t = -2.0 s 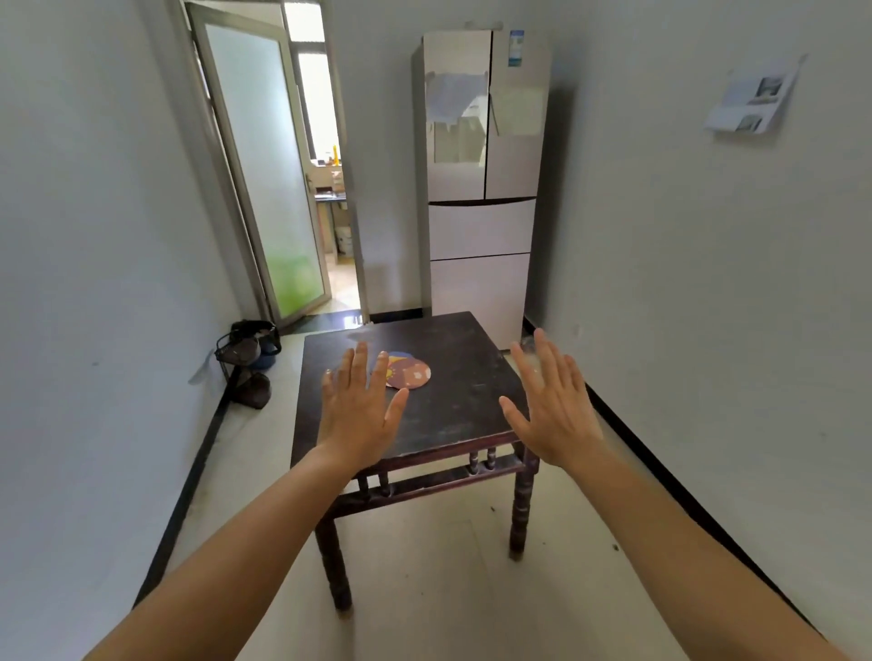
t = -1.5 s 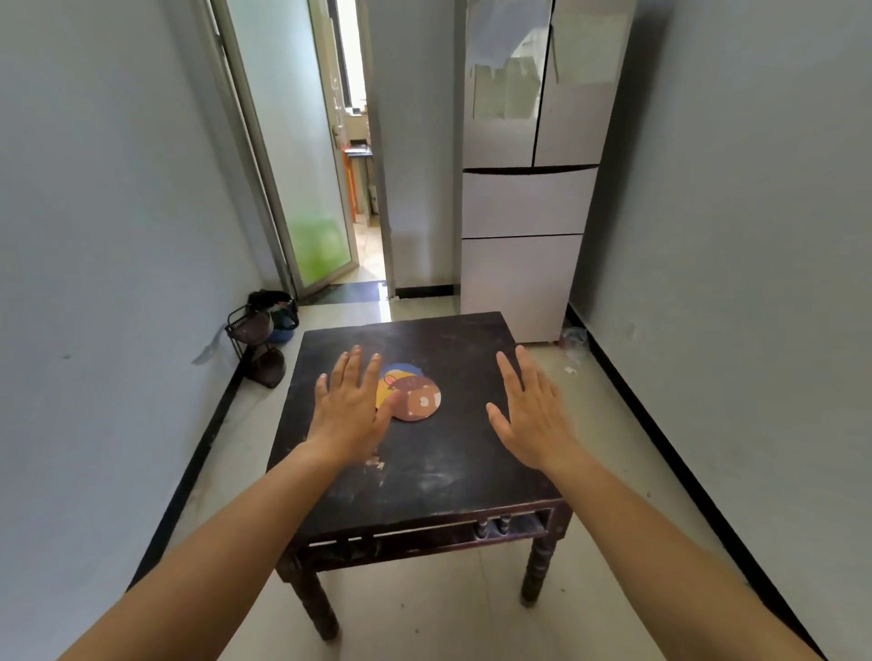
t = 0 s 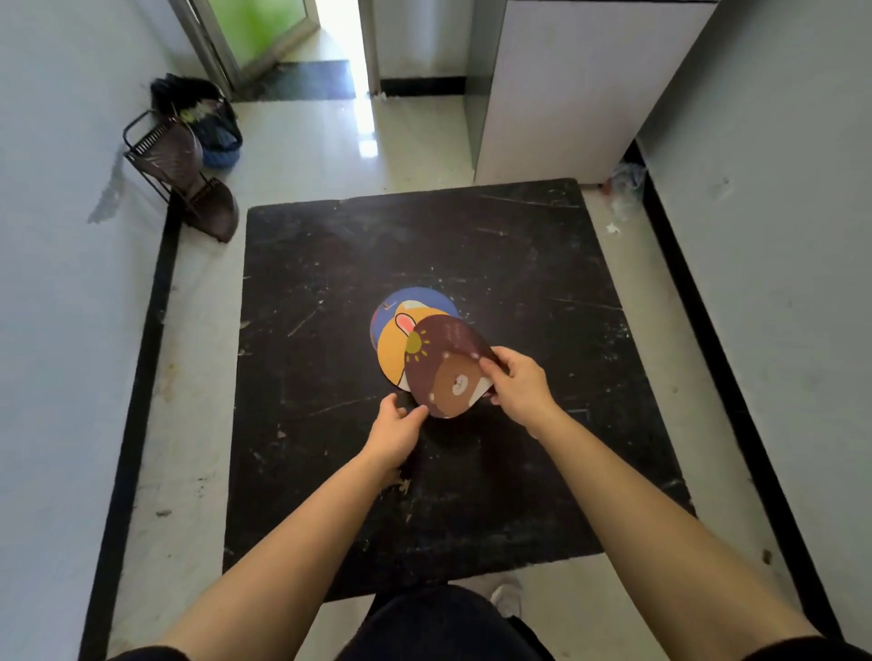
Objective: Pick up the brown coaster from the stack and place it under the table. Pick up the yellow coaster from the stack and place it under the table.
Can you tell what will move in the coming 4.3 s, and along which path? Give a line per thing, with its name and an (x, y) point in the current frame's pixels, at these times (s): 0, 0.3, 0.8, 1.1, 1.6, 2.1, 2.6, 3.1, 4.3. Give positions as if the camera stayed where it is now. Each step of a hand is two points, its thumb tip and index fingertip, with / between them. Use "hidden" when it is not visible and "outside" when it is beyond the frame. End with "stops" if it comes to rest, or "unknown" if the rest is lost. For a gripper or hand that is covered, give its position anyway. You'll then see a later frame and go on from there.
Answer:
brown bear coaster: (448, 365) (471, 419) (469, 508) stops
left hand: (424, 401)/(391, 393) (439, 457)/(438, 440) (429, 534)/(413, 513) (426, 520)/(409, 494) (418, 522)/(407, 492) (427, 453)/(405, 428) (524, 308)/(496, 263) (826, 324)/(772, 275) (562, 262)/(506, 270)
right hand: (484, 360)/(475, 357) (511, 427)/(508, 418) (518, 535)/(519, 522) (520, 519)/(523, 481) (527, 536)/(514, 493) (533, 470)/(537, 441) (642, 335)/(670, 289) outside (606, 173)/(583, 132)

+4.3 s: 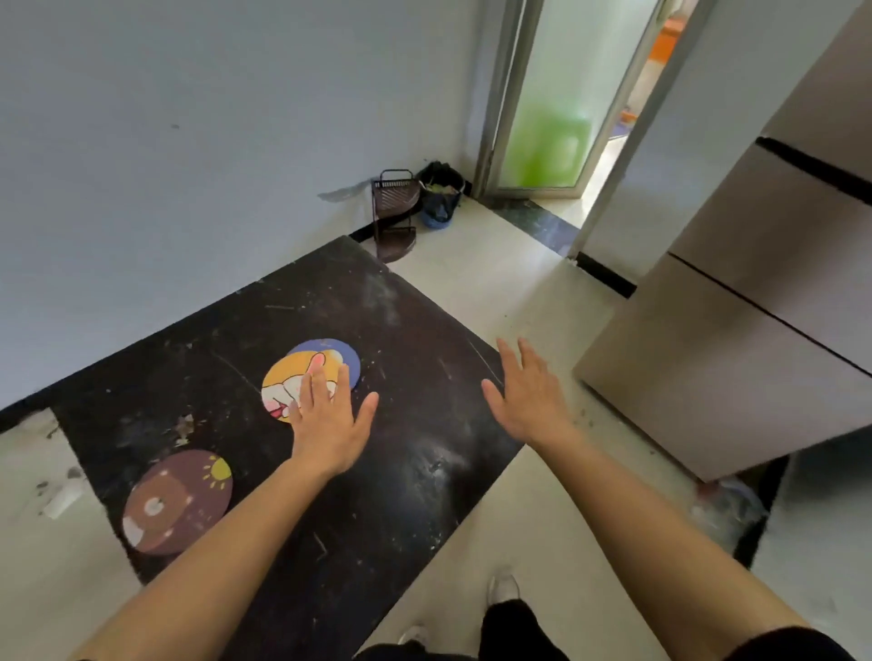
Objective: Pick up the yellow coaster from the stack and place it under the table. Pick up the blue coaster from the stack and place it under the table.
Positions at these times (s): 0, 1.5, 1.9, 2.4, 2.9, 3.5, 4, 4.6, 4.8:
yellow rabbit coaster: (300, 386) (350, 369) (375, 418) (401, 502) (405, 510) stops
left hand: (370, 395)/(341, 364) (307, 389)/(277, 371) (334, 441)/(339, 435) (377, 535)/(368, 535) (377, 552)/(371, 552) (338, 469)/(308, 461) (262, 194)/(163, 112) (556, 191)/(504, 123) (629, 175)/(587, 119)
right hand: (485, 379)/(505, 338) (371, 345)/(361, 346) (395, 376)/(397, 381) (437, 479)/(429, 465) (446, 485)/(436, 475) (425, 416)/(418, 395) (403, 191)/(417, 104) (617, 180)/(648, 106) (680, 167)/(706, 103)

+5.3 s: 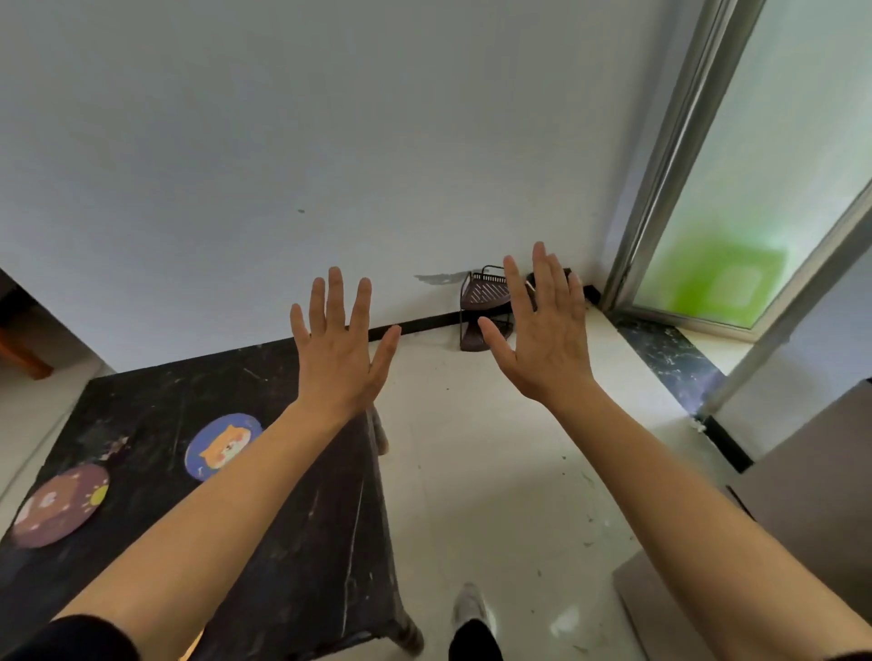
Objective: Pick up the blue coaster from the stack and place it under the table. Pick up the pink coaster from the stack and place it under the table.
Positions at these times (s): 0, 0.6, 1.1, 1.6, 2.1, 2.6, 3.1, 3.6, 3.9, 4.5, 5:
blue dog coaster: (223, 446) (223, 446) (223, 446) (223, 446) (216, 441) (223, 420) (314, 428) (323, 430) (325, 430) (315, 420) (315, 420)
left hand: (392, 328)/(360, 280) (367, 237)/(338, 220) (253, 270)/(213, 275) (228, 392)/(195, 420) (215, 462)/(184, 489) (225, 449)/(214, 453) (317, 461)/(313, 464) (330, 465)/(331, 471) (333, 467)/(334, 472) (150, 376)/(101, 399) (175, 268)/(129, 272)
right hand: (488, 318)/(515, 259) (418, 229)/(423, 193) (283, 239)/(268, 216) (246, 341)/(221, 326) (248, 415)/(241, 413) (241, 394)/(238, 395) (313, 403)/(310, 406) (324, 403)/(315, 408) (332, 399)/(315, 405) (200, 316)/(177, 298) (209, 240)/(192, 215)

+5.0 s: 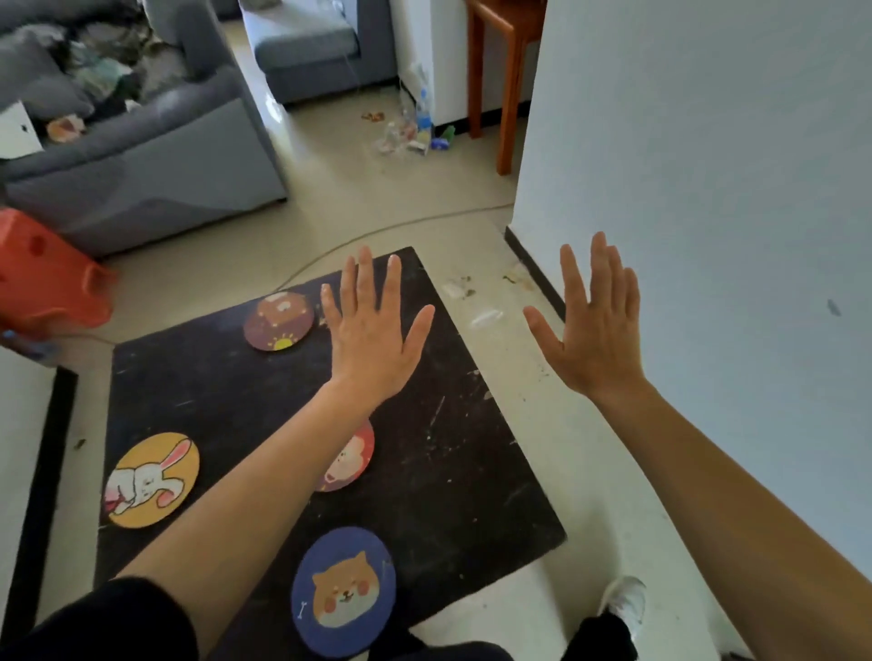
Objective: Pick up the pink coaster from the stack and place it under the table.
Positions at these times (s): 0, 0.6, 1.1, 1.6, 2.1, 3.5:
pink teddy coaster: (346, 457) (346, 457) (346, 457) (346, 457) (346, 457) (425, 384)
left hand: (424, 310)/(389, 263) (534, 273)/(484, 249) (416, 260)/(367, 264) (319, 339)/(269, 370) (352, 435)/(329, 480) (438, 400)/(439, 406)
right hand: (529, 305)/(569, 248) (609, 234)/(616, 183) (450, 222)/(434, 182) (316, 278)/(276, 251) (297, 360)/(269, 365) (402, 351)/(394, 356)

